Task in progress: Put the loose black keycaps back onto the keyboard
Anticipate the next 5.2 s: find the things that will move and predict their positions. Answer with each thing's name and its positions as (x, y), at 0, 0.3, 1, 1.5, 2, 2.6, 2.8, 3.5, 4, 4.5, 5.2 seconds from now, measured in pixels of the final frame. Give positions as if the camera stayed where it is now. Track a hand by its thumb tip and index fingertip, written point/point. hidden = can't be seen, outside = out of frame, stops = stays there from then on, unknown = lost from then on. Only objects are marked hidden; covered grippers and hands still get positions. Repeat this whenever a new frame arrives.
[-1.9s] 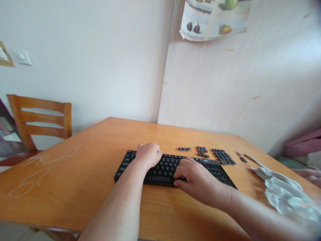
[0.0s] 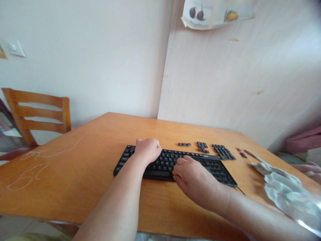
black keycap: (180, 144) (180, 144) (180, 144) (180, 144) (180, 144) (179, 144) (179, 143) (182, 173) (181, 175) hidden hidden
right hand: (176, 174)/(180, 183) (176, 176)/(179, 183) (182, 176)/(184, 187) (182, 178)/(186, 190) (187, 144)/(184, 145) (182, 145)/(179, 144) (181, 144)/(179, 144) (184, 178)/(185, 179) (181, 177)/(185, 181) (182, 177)/(186, 183) (188, 182)/(186, 186)

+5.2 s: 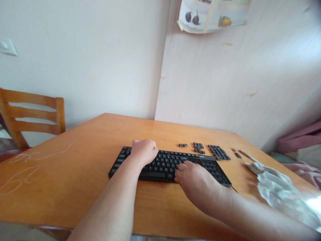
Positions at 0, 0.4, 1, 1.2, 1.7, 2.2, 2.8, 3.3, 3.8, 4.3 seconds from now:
black keycap: (181, 145) (181, 145) (181, 145) (181, 145) (181, 145) (180, 145) (182, 156) (184, 175) stops
right hand: (184, 183)/(182, 187) (187, 193)/(175, 179) (186, 185)/(180, 186) (186, 186)/(181, 187) (187, 147)/(183, 145) (183, 146)/(180, 145) (184, 157)/(181, 158) (185, 178)/(187, 183) (186, 178)/(189, 184) (195, 188)/(183, 177)

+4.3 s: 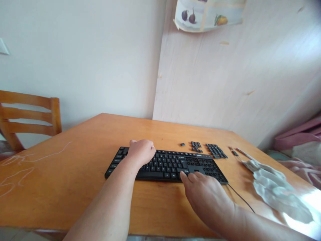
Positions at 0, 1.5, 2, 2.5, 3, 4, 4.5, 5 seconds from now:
right hand: (193, 187)/(181, 176) (183, 177)/(185, 183) (183, 178)/(185, 183) (183, 176)/(186, 183) (185, 179)/(185, 185) (192, 186)/(182, 183) (193, 150)/(189, 152) (187, 145)/(183, 143)

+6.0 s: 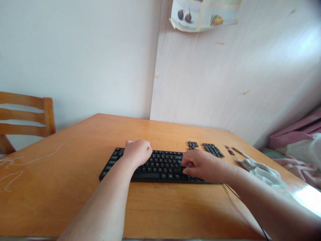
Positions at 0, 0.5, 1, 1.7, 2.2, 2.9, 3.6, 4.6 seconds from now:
black keycap: (186, 167) (187, 175) (186, 175) (185, 176) (184, 176) hidden hidden (184, 177)
right hand: (187, 172)/(187, 170) (189, 179)/(189, 177) (188, 179)/(189, 178) (188, 178)/(190, 181) (189, 180)/(190, 179) (188, 181)/(190, 176) (189, 182)/(185, 178) (194, 180)/(190, 187)

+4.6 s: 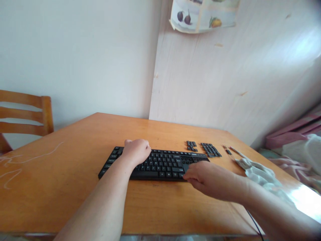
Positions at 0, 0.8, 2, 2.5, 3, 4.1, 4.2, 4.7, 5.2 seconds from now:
left hand: (148, 147)/(146, 154) (148, 147)/(146, 154) (148, 147)/(147, 153) (148, 147)/(147, 153) (148, 147)/(146, 152) (158, 143)/(150, 147) (161, 141)/(154, 145) (182, 138)/(179, 140) (184, 139)/(186, 141)
right hand: (191, 179)/(187, 185) (184, 172)/(174, 173) (184, 171)/(174, 172) (191, 169)/(182, 171) (207, 147)/(209, 153) (231, 139)/(227, 145) (228, 140)/(224, 146) (223, 139)/(219, 146) (220, 140)/(217, 146)

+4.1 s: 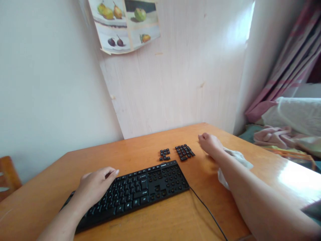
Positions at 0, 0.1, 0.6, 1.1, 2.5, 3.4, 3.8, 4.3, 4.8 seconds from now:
black keycap: (161, 151) (161, 151) (161, 151) (161, 151) (160, 152) (155, 154) (155, 152) (155, 153) (150, 160)
left hand: (119, 171)/(116, 177) (122, 168)/(119, 174) (150, 153)/(150, 155) (158, 151)/(161, 151) (158, 152)/(159, 152) (154, 155)/(155, 154) (155, 154)/(156, 155) (154, 155)/(154, 154) (149, 162)/(149, 161)
right hand: (199, 135)/(200, 142) (197, 137)/(198, 143) (193, 138)/(194, 145) (191, 140)/(192, 146) stops

